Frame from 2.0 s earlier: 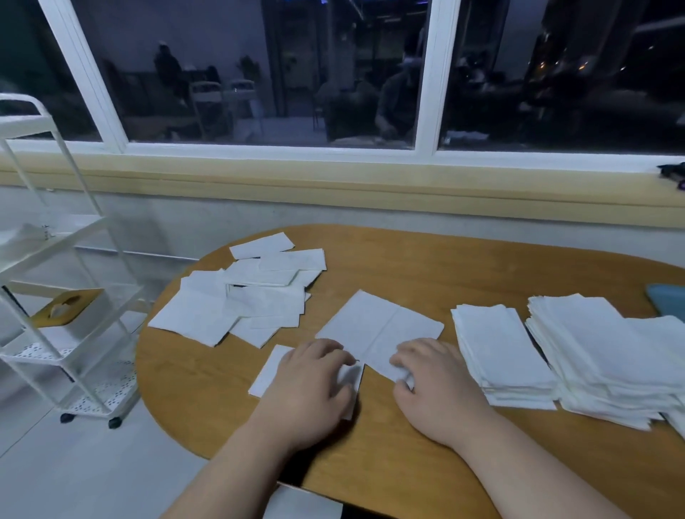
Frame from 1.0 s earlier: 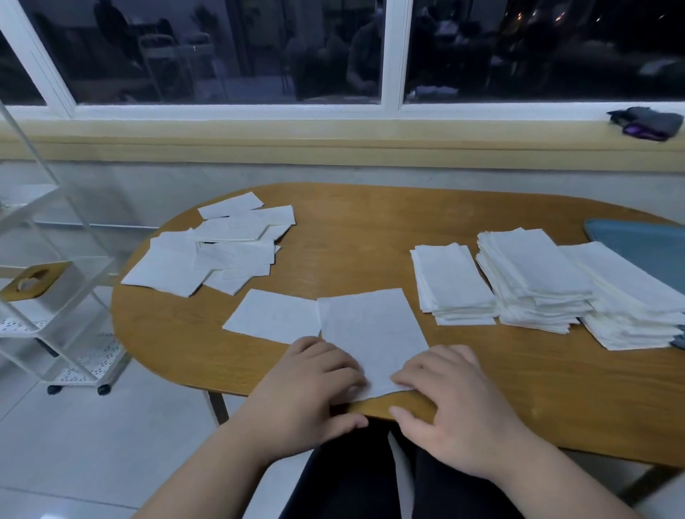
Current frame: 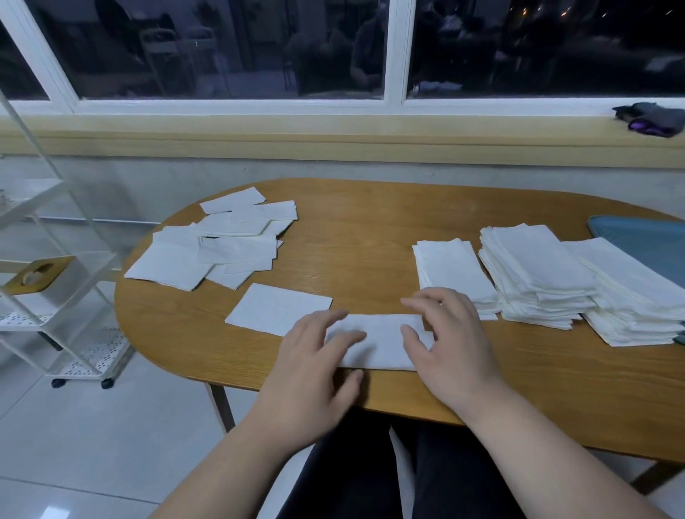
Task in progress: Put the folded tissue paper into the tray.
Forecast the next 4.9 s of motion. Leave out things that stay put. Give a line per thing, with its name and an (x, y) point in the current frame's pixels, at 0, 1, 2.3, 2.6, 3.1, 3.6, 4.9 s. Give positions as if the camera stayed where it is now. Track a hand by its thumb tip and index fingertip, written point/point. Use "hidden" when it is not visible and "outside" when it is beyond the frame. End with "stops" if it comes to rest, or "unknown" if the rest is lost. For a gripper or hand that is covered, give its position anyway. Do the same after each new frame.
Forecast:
white tissue sheet: (380, 341) (388, 323) (377, 371) (378, 372) (379, 368) (305, 337) (296, 332)
left hand: (357, 373)/(360, 338) (343, 329)/(345, 300) (307, 351)/(343, 340) (319, 338)/(347, 332) (343, 337)/(341, 341) (264, 291)/(267, 264) (266, 282)/(277, 274)
right hand: (406, 328)/(402, 305) (429, 315)/(428, 296) (454, 373)/(403, 331) (433, 345)/(411, 340) (405, 341)/(411, 350) (338, 312)/(332, 289) (315, 300)/(306, 286)

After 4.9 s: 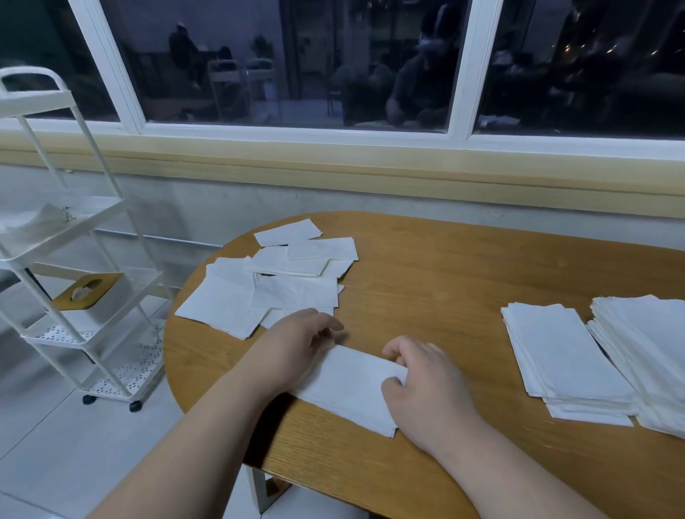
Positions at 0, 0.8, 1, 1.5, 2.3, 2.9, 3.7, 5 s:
white tissue sheet: (348, 387) (367, 399) (367, 399) (367, 399) (367, 399) hidden hidden hidden
folded white tissue: (295, 293) (295, 293) (291, 291) (302, 291) (439, 389) (344, 391) (348, 398) (348, 398)
folded white tissue: hidden hidden hidden (310, 302) (310, 302) (310, 302) (310, 302) (346, 358)
left hand: (330, 338)/(344, 330) (294, 330)/(302, 323) (294, 330)/(303, 326) (297, 332)/(298, 319) (388, 369)/(408, 379) (313, 340)/(304, 356) (295, 327)/(295, 314) (310, 332)/(323, 318)
right hand: (392, 372)/(380, 351) (332, 304)/(328, 293) (328, 298)/(325, 300) (344, 281)/(341, 289) (474, 381)/(480, 383) (394, 375)/(424, 403) (337, 319)/(349, 326) (379, 361)/(366, 341)

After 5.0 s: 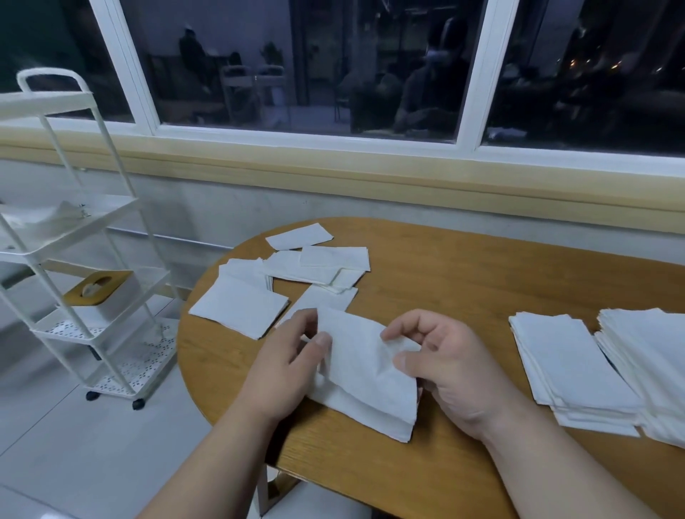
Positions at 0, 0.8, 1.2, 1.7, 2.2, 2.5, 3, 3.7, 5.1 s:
folded white tissue: (364, 358) (363, 387) (374, 394) (374, 394) (374, 394) (374, 394) (374, 394) (374, 394) hidden
folded white tissue: (321, 300) (321, 300) (321, 300) (339, 308) (434, 325) (411, 315) (360, 327) (356, 365) (368, 386)
left hand: (326, 333)/(337, 320) (326, 340)/(327, 311) (321, 333)/(321, 318) (310, 331)/(318, 328) (327, 342)/(333, 346) (345, 344)/(342, 341) (331, 335)/(321, 331) (324, 371)/(337, 366) (327, 352)/(342, 351)
right hand: (394, 363)/(382, 343) (405, 382)/(379, 364) (388, 347)/(373, 340) (374, 319)/(352, 322) (431, 339)/(431, 348) (426, 326)/(418, 323) (378, 345)/(375, 334) (400, 340)/(398, 358) (403, 387)/(403, 388)

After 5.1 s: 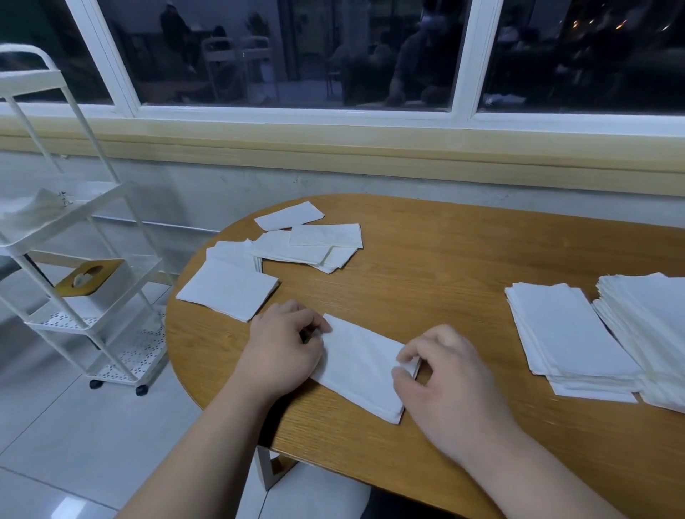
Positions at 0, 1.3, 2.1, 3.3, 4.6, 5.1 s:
folded white tissue: (361, 364) (534, 319) (559, 319) stops
folded white tissue: (327, 235) (327, 235) (327, 235) (327, 235) (338, 239) (388, 293)
left hand: (318, 332)/(333, 330) (545, 335)/(555, 307) (509, 323)/(518, 309) (333, 295)/(338, 288) (334, 296)/(339, 298) (343, 300)/(347, 302)
right hand: (395, 364)/(395, 364) (609, 349)/(625, 345) (572, 369)/(576, 364) (359, 244)/(351, 251) (370, 239)/(367, 247) (434, 288)/(431, 295)

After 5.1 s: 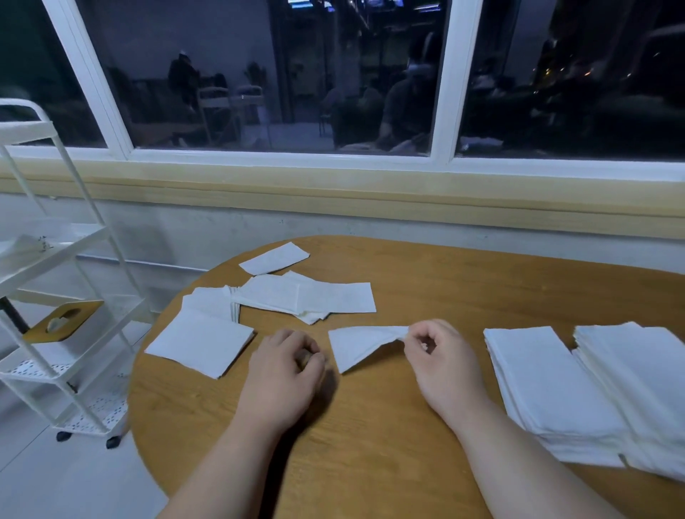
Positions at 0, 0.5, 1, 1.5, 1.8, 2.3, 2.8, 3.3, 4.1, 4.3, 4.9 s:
folded white tissue: (366, 345) (393, 413) (393, 435) (393, 435) (393, 435) (393, 435) (393, 435) hidden hidden hidden hidden
folded white tissue: (342, 297) (342, 297) (342, 297) (332, 299) (341, 306) (374, 422) (395, 410) (390, 418) (387, 438) stops
left hand: (319, 354)/(322, 357) (362, 415)/(355, 388) (334, 388)/(338, 390) (321, 384)/(327, 387) (324, 384)/(323, 367) (330, 394)/(341, 393) (345, 394)/(322, 427) (345, 391)/(328, 419) (322, 383)/(320, 391) (301, 370)/(304, 374) (279, 355)/(280, 361)
right hand: (412, 340)/(408, 348) (435, 439)/(437, 451) (413, 384)/(405, 384) (358, 304)/(357, 304) (376, 309)/(374, 320) (392, 384)/(394, 386) (430, 382)/(431, 354) (428, 394)/(430, 362) (440, 397)/(415, 376) (378, 358)/(365, 347) (300, 305)/(300, 305)

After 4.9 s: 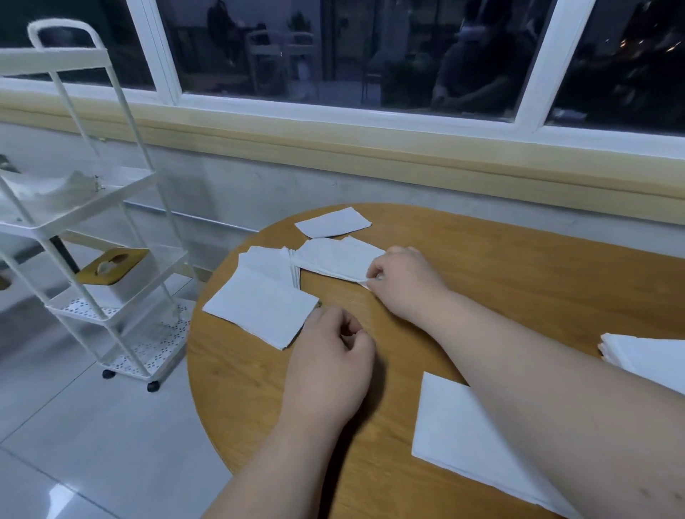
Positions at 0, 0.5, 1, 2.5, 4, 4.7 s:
folded white tissue: (336, 260) (352, 266) (532, 407) (507, 429) (473, 436) (473, 436)
folded white tissue: hidden hidden (362, 276) (362, 276) (335, 264) (377, 280)
left hand: (356, 333)/(359, 340) (359, 335)/(362, 340) (441, 392)/(388, 299) (450, 414)/(461, 361) (352, 335)/(355, 317) (356, 338)/(340, 295)
right hand: (369, 277)/(367, 277) (394, 267)/(395, 278) (558, 370)/(560, 390) (558, 411)/(556, 369) (367, 283)/(364, 284) (425, 278)/(420, 283)

